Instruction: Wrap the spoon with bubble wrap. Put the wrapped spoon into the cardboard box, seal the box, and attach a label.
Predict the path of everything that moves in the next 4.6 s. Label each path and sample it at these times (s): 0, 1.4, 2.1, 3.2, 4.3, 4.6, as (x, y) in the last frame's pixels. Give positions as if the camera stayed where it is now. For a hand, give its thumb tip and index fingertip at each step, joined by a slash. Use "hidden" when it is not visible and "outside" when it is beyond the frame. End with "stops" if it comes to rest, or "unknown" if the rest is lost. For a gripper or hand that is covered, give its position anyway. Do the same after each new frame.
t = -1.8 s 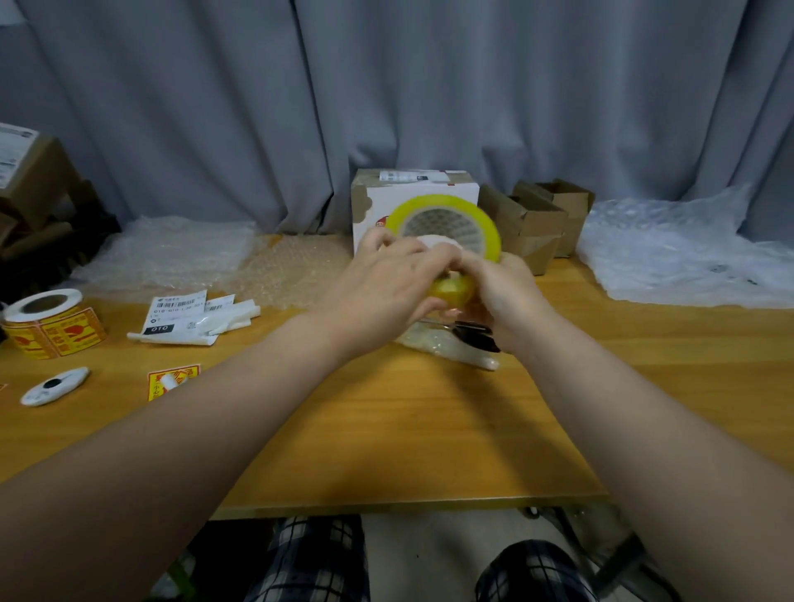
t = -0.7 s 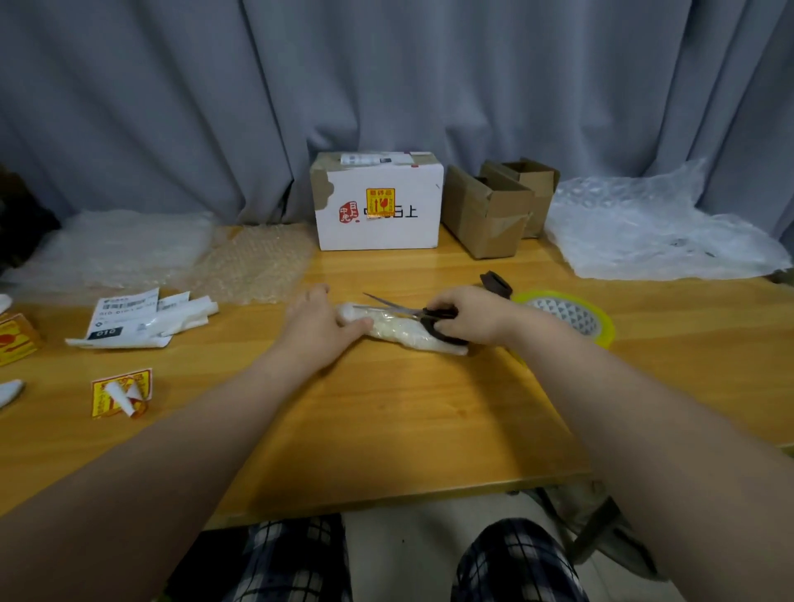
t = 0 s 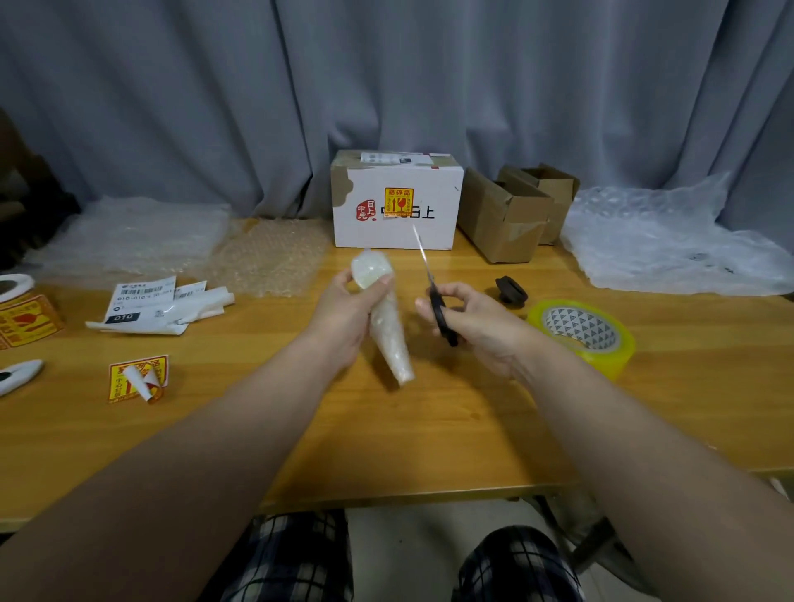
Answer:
black-handled scissors: (435, 295) (457, 325) stops
bubble-wrapped spoon: (383, 317) (396, 229) (286, 154) (341, 221) hidden hidden
long brown cardboard box: (502, 216) (495, 205) (370, 159) (349, 276) (381, 242) (381, 242)
left hand: (389, 279)/(375, 270) (387, 178)/(395, 219) (286, 137)/(290, 153) (333, 236)/(334, 211) (298, 182)/(295, 173) (185, 237)/(171, 222)
right hand: (409, 303)/(419, 294) (518, 192)/(519, 195) (421, 215)/(427, 212) (394, 274)/(390, 273) (356, 204)/(361, 196) (232, 217)/(244, 221)

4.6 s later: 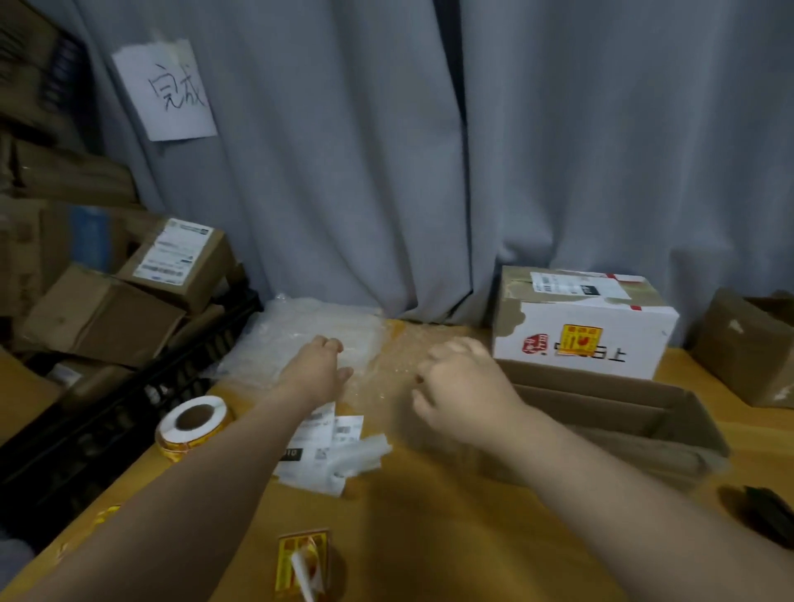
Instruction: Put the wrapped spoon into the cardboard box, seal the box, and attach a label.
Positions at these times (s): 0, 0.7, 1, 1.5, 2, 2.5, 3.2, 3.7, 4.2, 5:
small-bubble wrap sheet: (304, 338) (323, 316) (382, 262) (584, 304) (654, 279) (657, 306) (678, 217) (587, 236) (605, 414) (560, 419)
left hand: (349, 366)/(337, 344) (302, 312)/(306, 315) (376, 289)/(377, 288) (479, 259)/(460, 277) (564, 264)/(557, 264) (531, 224)/(561, 274) (633, 289)/(662, 235) (533, 402)/(525, 402) (546, 457)/(529, 396) (595, 468)/(540, 444)
right hand: (412, 383)/(418, 378) (378, 369)/(397, 355) (416, 201)/(396, 244) (647, 289)/(642, 254) (780, 284)/(770, 263) (772, 315)/outside (647, 254)/(634, 238) (656, 276)/(663, 273) (503, 422)/(489, 428) (580, 431)/(575, 451)

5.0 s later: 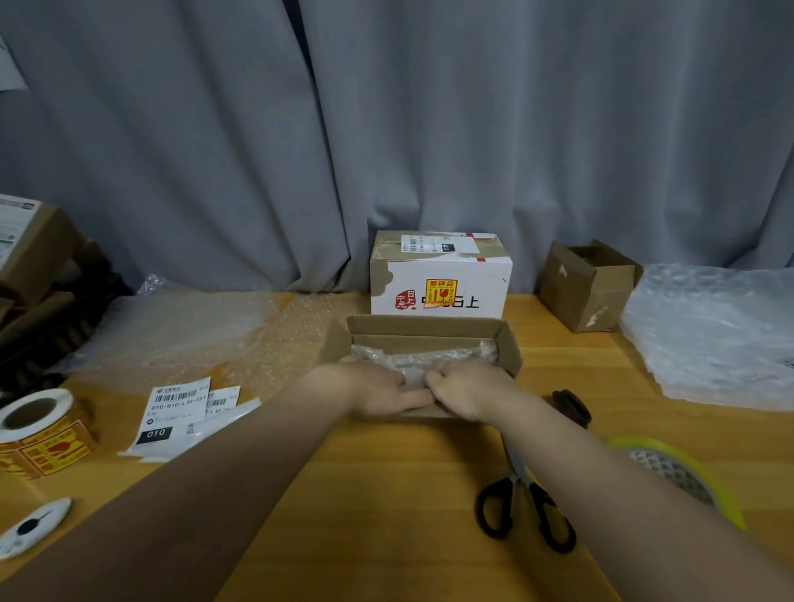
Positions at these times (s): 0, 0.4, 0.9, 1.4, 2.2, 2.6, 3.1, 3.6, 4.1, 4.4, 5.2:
large-bubble plastic cushioning sheet: (713, 323) (713, 323) (713, 323) (713, 323) (719, 234) (514, 149) (349, 134) (388, 127) (483, 127) (478, 205) (405, 279)
left hand: (436, 395)/(405, 386) (419, 415)/(395, 371) (488, 340)/(470, 313) (665, 348)/(652, 335) (666, 300)/(657, 295) (523, 241)/(456, 231) (346, 180)/(186, 90) (348, 134)/(356, 135) (469, 99)/(422, 126) (462, 163)/(426, 44) (417, 196)/(349, 227)
right hand: (428, 368)/(431, 386) (411, 361)/(421, 368) (486, 331)/(483, 310) (682, 357)/(691, 333) (792, 281)/(770, 263) (516, 209)/(521, 217) (416, 91)/(405, 111) (564, 108)/(627, 119) (508, 146)/(491, 140) (510, 184)/(489, 192) (476, 197)/(472, 145)

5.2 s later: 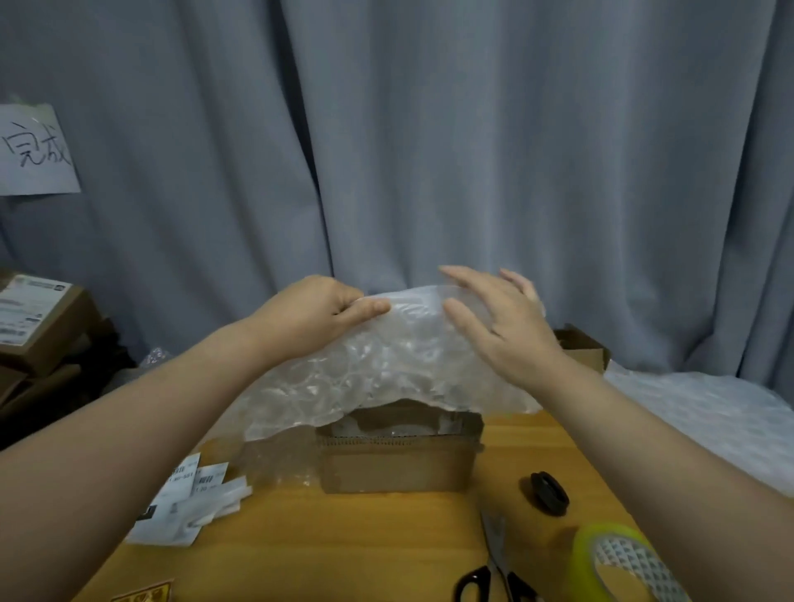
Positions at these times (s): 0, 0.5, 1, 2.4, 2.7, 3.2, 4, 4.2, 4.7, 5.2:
large-bubble plastic cushioning sheet: (391, 360) (389, 340) (413, 352) (393, 423) (392, 418) (390, 429) (386, 431) (386, 431) (386, 431) hidden
left hand: (392, 303)/(337, 323) (409, 342)/(392, 259) (407, 378)/(405, 362) (390, 411)/(378, 428) (401, 434)/(397, 438) (401, 436)/(406, 432) (371, 387)/(357, 366) (363, 424)/(349, 396) (399, 446)/(369, 448) (393, 430)/(406, 405)
right hand: (439, 303)/(438, 261) (427, 348)/(437, 354) (398, 309)/(416, 284) (400, 435)/(393, 430) (400, 424)/(401, 431) (412, 434)/(408, 432) (427, 413)/(425, 403) (420, 431)/(415, 407) (394, 441)/(410, 430) (413, 425)/(419, 413)

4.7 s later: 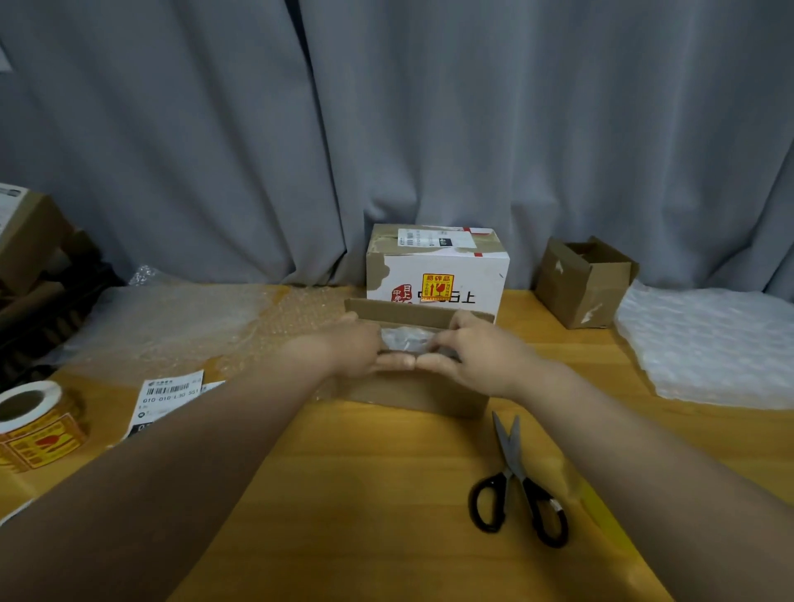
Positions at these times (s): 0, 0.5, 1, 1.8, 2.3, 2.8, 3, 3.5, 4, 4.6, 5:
yellowish packing tape roll: (605, 519) (605, 519) (605, 519) (655, 521) (585, 369) (485, 315) (480, 324) (475, 349) (497, 332) (514, 317) (467, 330)
long brown cardboard box: (416, 365) (416, 369) (421, 368) (442, 399) stops
left hand: (415, 362)/(381, 364) (406, 345)/(419, 321) (421, 376)/(441, 316) (449, 402)/(442, 360) (467, 387)/(464, 350) (465, 307)/(466, 255) (451, 284)/(450, 273) (440, 256)/(451, 250) (420, 254)/(429, 272) (385, 279)/(388, 285) (352, 321)/(364, 324)
right hand: (410, 356)/(425, 345) (428, 340)/(433, 329) (445, 365)/(443, 322) (564, 448)/(594, 424) (542, 280)/(541, 289) (495, 248)/(467, 233) (472, 254)/(452, 245) (501, 230)/(469, 265) (452, 281)/(456, 280) (424, 269)/(472, 280) (381, 315)/(418, 300)

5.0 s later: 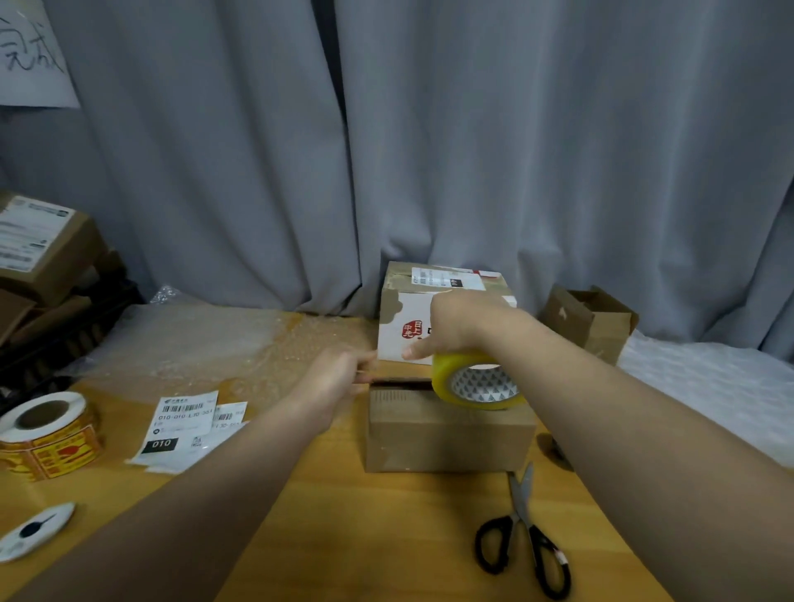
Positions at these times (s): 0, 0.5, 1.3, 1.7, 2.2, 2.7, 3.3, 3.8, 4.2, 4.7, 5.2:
yellowish packing tape roll: (480, 370) (451, 373) (421, 375) (421, 376) (418, 365) (494, 378) (474, 381) (550, 411) (551, 412) (594, 471) (529, 494)
long brown cardboard box: (449, 427) (449, 427) (449, 427) (438, 433) (441, 430) (400, 430) (398, 426) (399, 425) (402, 427) (420, 422) (427, 409)
left hand: (368, 354)/(379, 357) (341, 382)/(351, 382) (357, 417)/(349, 416) (349, 353)/(383, 356) (405, 440)/(385, 366) (355, 452)/(349, 379) (450, 452)/(414, 364) (445, 451)/(416, 365) (432, 449)/(448, 389) (396, 428)/(419, 353) (452, 411)/(427, 477)
right hand: (397, 350)/(431, 337) (390, 331)/(431, 330) (379, 338)/(384, 339) (376, 328)/(388, 334) (393, 318)/(414, 341) (426, 355)/(448, 345) (414, 346)/(442, 341) (460, 387)/(489, 354) (461, 399)/(508, 385) (492, 414)/(524, 411) (471, 426)/(483, 430)

